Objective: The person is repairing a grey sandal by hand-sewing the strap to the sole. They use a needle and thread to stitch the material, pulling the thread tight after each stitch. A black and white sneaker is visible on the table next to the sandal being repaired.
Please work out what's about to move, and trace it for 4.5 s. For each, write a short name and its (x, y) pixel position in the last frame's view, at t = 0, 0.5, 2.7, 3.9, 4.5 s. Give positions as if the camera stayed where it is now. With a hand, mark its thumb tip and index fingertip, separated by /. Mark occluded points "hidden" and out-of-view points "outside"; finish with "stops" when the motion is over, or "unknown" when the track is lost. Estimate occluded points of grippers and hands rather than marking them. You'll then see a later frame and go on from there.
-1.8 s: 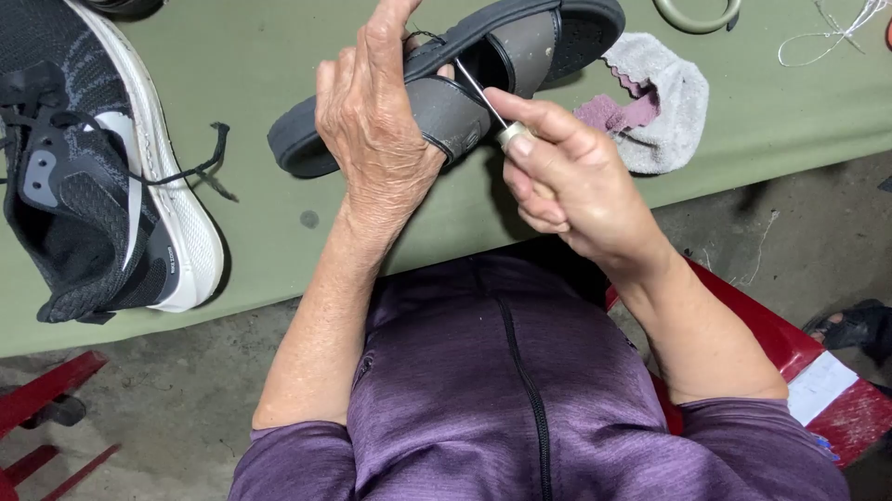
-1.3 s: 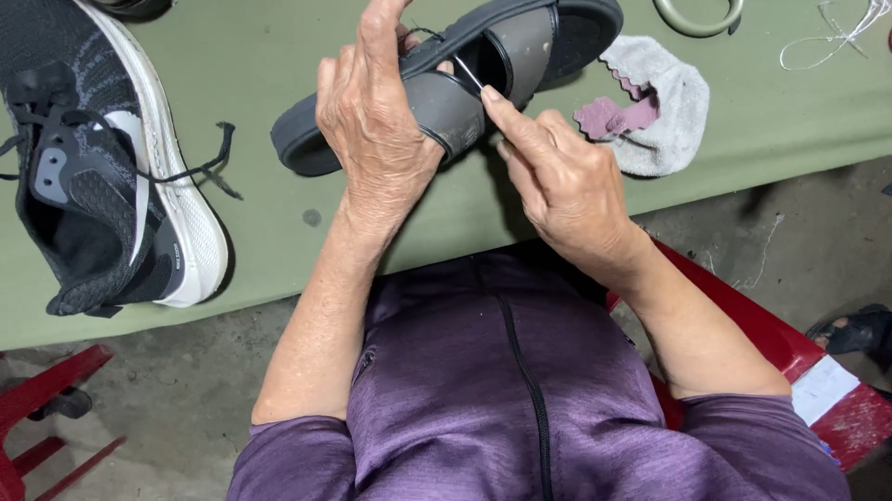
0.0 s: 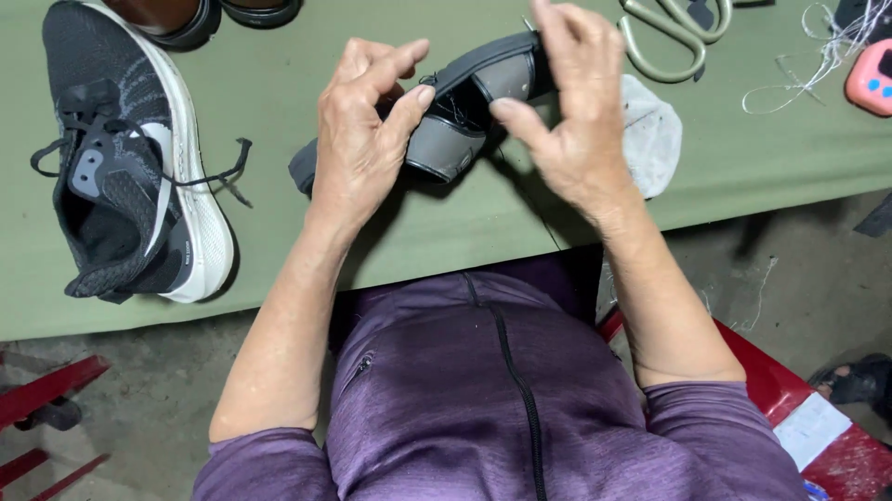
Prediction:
grey sandal with black sole: (453, 100) (462, 132) (440, 146) (431, 71) (433, 73)
wooden-handled stitching awl: (534, 31) (537, 51) hidden (573, 72) hidden
black sewing thread: (428, 78) (451, 102) (448, 103) (429, 9) (407, 1)
left hand: (429, 87)/(426, 45) (445, 99)/(435, 114) (438, 107)/(435, 123) (418, 24)/(428, 41) (423, 11)/(426, 28)
right hand: (499, 103)/(541, 2) (501, 135)/(529, 51) (467, 105)/(489, 89) outside outside

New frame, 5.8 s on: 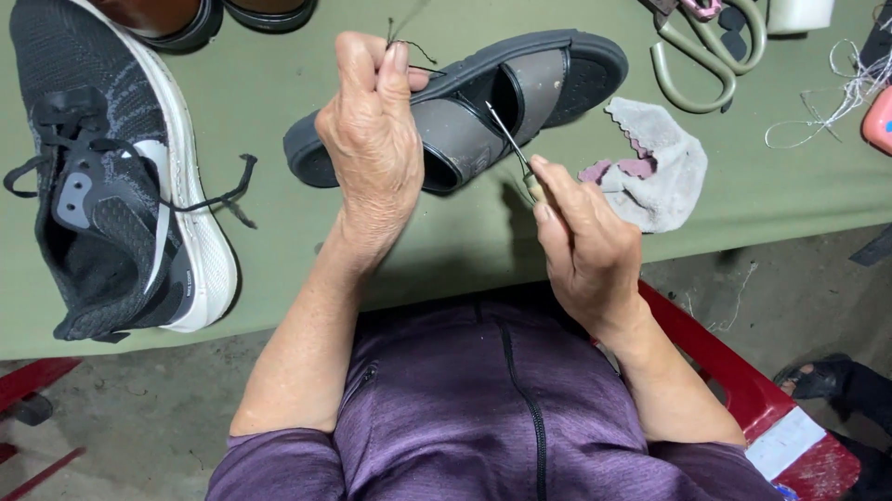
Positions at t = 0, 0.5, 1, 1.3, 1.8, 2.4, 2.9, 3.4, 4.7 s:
grey sandal with black sole: (460, 106) (456, 106) (458, 105) (458, 104) (461, 106) (456, 94) (461, 98) (467, 107) (476, 121)
wooden-handled stitching awl: (530, 173) (515, 160) (517, 162) (515, 156) (510, 154) (503, 134) (505, 129) (504, 116) (500, 141)
black sewing thread: (407, 45) (406, 45) (409, 45) (411, 44) (420, 47) (432, 37) (440, 44) (456, 52) (489, 44)
left hand: (389, 53)/(393, 74) (391, 57)/(394, 78) (395, 55)/(402, 76) (399, 56)/(405, 76) (408, 58)/(418, 71) (420, 45)/(424, 62) (423, 50)/(423, 66) (440, 58)/(435, 78) (484, 57)/(453, 67)
right hand: (544, 201)/(540, 164) (530, 184)/(525, 145) (529, 187)/(525, 150) (528, 181)/(524, 143) (522, 172)/(521, 138) (515, 153)/(514, 117) (517, 146)/(509, 107) (519, 141)/(511, 112) (514, 163)/(509, 141)

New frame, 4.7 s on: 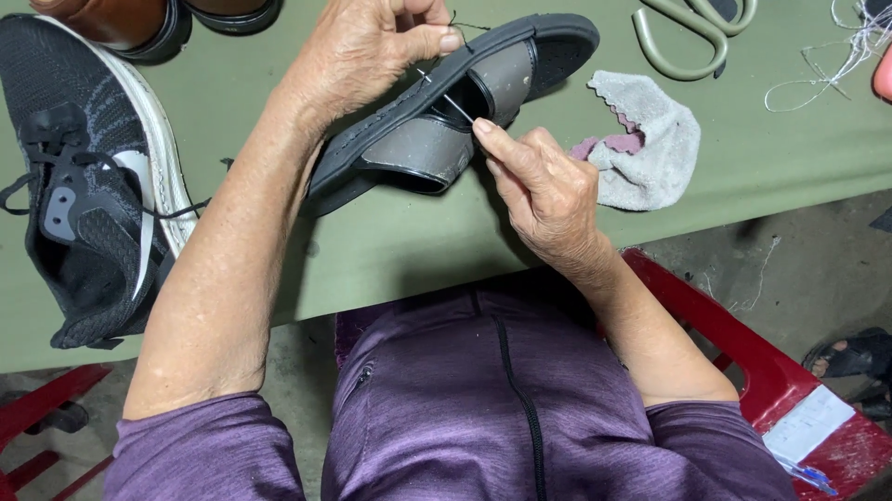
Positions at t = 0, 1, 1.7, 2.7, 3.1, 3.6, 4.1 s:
grey sandal with black sole: (449, 109) (446, 107) (445, 119) (445, 127) (441, 122) (438, 113) (438, 110)
wooden-handled stitching awl: (475, 127) (476, 129) (481, 144) (488, 169) (485, 166) stops
black sewing thread: (457, 28) (404, 87) hidden hidden hidden hidden hidden
left hand: (454, 42)/(423, 55) (391, 76)/(369, 100) (432, 123)/(410, 96) (446, 126)/(414, 106) (430, 113)/(408, 101) (431, 110)/(403, 93) (431, 102)/(419, 86)
right hand: (492, 148)/(483, 126) (491, 152)/(487, 123) (484, 167)/(485, 134) (488, 188)/(487, 163) (485, 185)/(494, 152) (488, 183)/(496, 151) (494, 178)/(497, 148)

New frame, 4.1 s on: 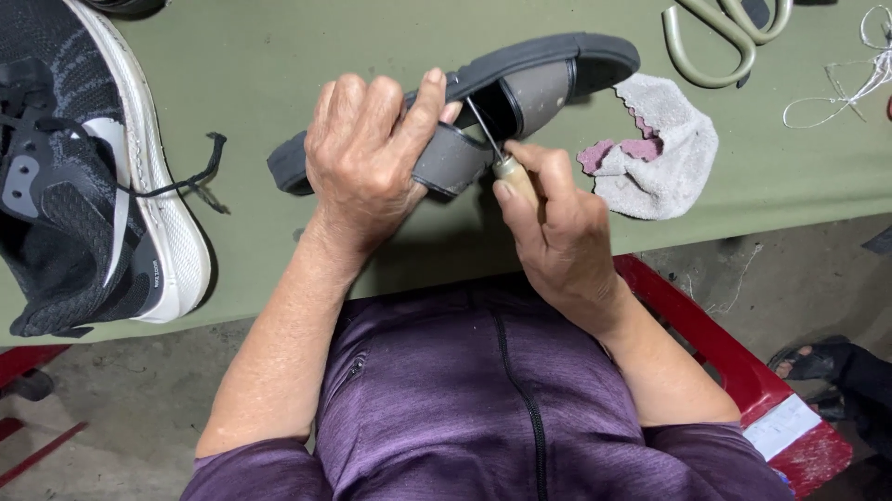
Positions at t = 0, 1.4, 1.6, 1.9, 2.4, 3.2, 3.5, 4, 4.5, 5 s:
grey sandal with black sole: (456, 106) (453, 106) (450, 106) (452, 105) (455, 109) (454, 97) (455, 90) (453, 87) (450, 103) (455, 120)
wooden-handled stitching awl: (505, 164) hidden hidden (498, 155) (497, 142) (495, 119) (499, 125) (510, 140) (518, 138) (505, 157)
black sewing thread: hidden hidden hidden hidden hidden hidden hidden (470, 78) (471, 96) (449, 90)
left hand: (449, 96)/(436, 76) (450, 93)/(434, 70) (446, 92)/(434, 69) (444, 89)/(434, 69) (451, 97)/(437, 68) (447, 78)/(432, 57) (444, 71)/(430, 49) (439, 63)/(429, 44) (434, 97)/(430, 65) (436, 101)/(442, 83)
right hand: (508, 182)/(513, 149) (517, 160)/(482, 101) (500, 161)/(479, 101) (502, 159)/(475, 93) (525, 159)/(485, 102) (515, 159)/(488, 101) (503, 156)/(486, 93) (511, 151)/(505, 100) (518, 150)/(513, 101) (512, 167)/(500, 122)

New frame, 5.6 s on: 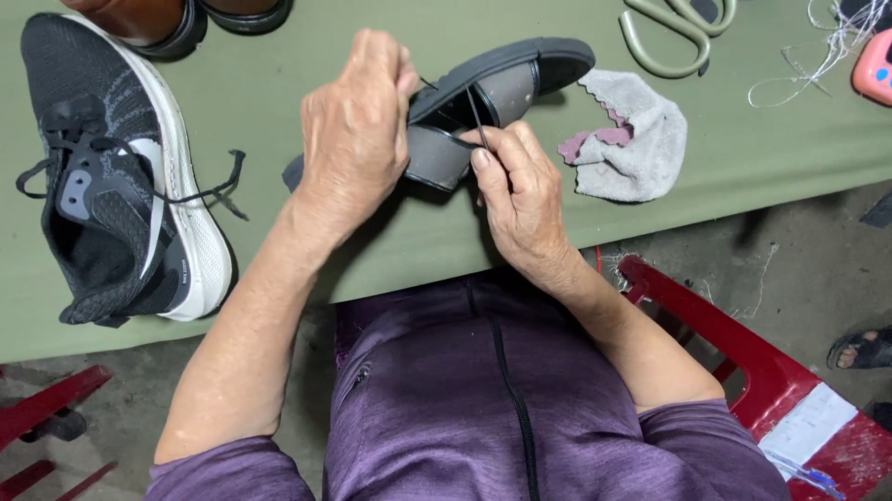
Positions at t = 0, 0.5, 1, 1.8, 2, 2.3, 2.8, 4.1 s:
grey sandal with black sole: (440, 114) (439, 109) (443, 108) (435, 109) (435, 109) (438, 100) (436, 101) (432, 90)
wooden-handled stitching awl: (485, 146) (483, 144) (481, 145) (479, 143) (479, 142) (479, 138) (487, 158) (483, 128)
black sewing thread: (424, 82) (416, 56) (413, 81) (411, 82) (411, 82) (411, 67) hidden hidden
left hand: (396, 72)/(395, 85) (403, 15)/(412, 54) (354, 27)/(329, 44) (409, 92)/(416, 76) (405, 89)/(397, 93) (378, 55)/(387, 67) (442, 134)/(403, 75) (428, 113)/(395, 64)
right hand: (484, 152)/(464, 137) (482, 149)/(465, 128) (481, 152)/(459, 127) (481, 146)/(461, 121) (482, 146)/(459, 122) (479, 145)/(460, 114) (486, 170)/(473, 104) (493, 147)/(479, 109)

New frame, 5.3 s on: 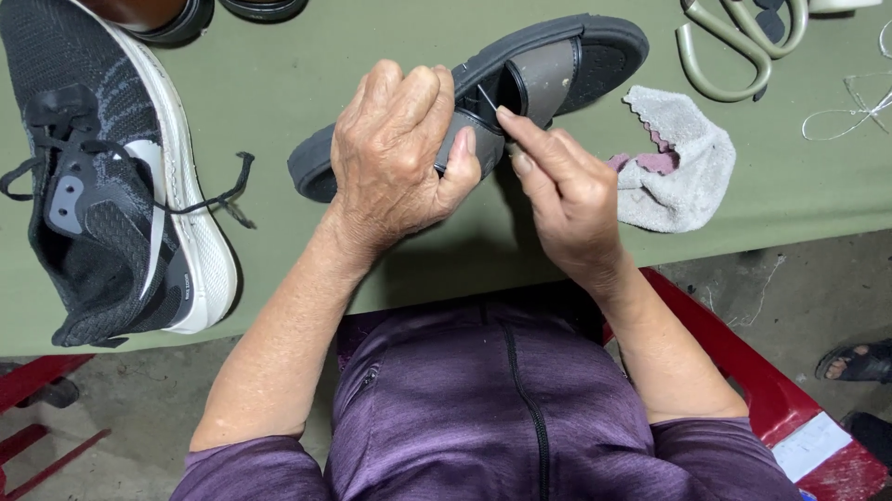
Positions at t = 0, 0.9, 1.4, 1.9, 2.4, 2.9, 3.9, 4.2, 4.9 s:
grey sandal with black sole: (467, 103) (468, 110) (468, 117) (473, 123) (474, 126) (472, 124) (478, 125) (476, 124) (473, 133)
wooden-handled stitching awl: (511, 145) (495, 113) (496, 126) (501, 139) (504, 143) (501, 143) (504, 138) (501, 140) (490, 129)
left hand: (467, 127)/(446, 92) (469, 133)/(448, 99) (426, 106)/(421, 108) (467, 56)/(452, 69) (457, 86)/(456, 84) (453, 89)/(433, 114) (440, 81)/(429, 90) (442, 100)/(423, 118) (441, 189)/(473, 137)
right hand: (519, 154)/(508, 114) (507, 147)/(497, 106) (504, 165)/(502, 118) (506, 171)/(502, 128) (509, 171)/(506, 130) (508, 171)/(503, 128) (512, 165)/(508, 127) (509, 167)/(506, 128) (511, 168)/(502, 131)

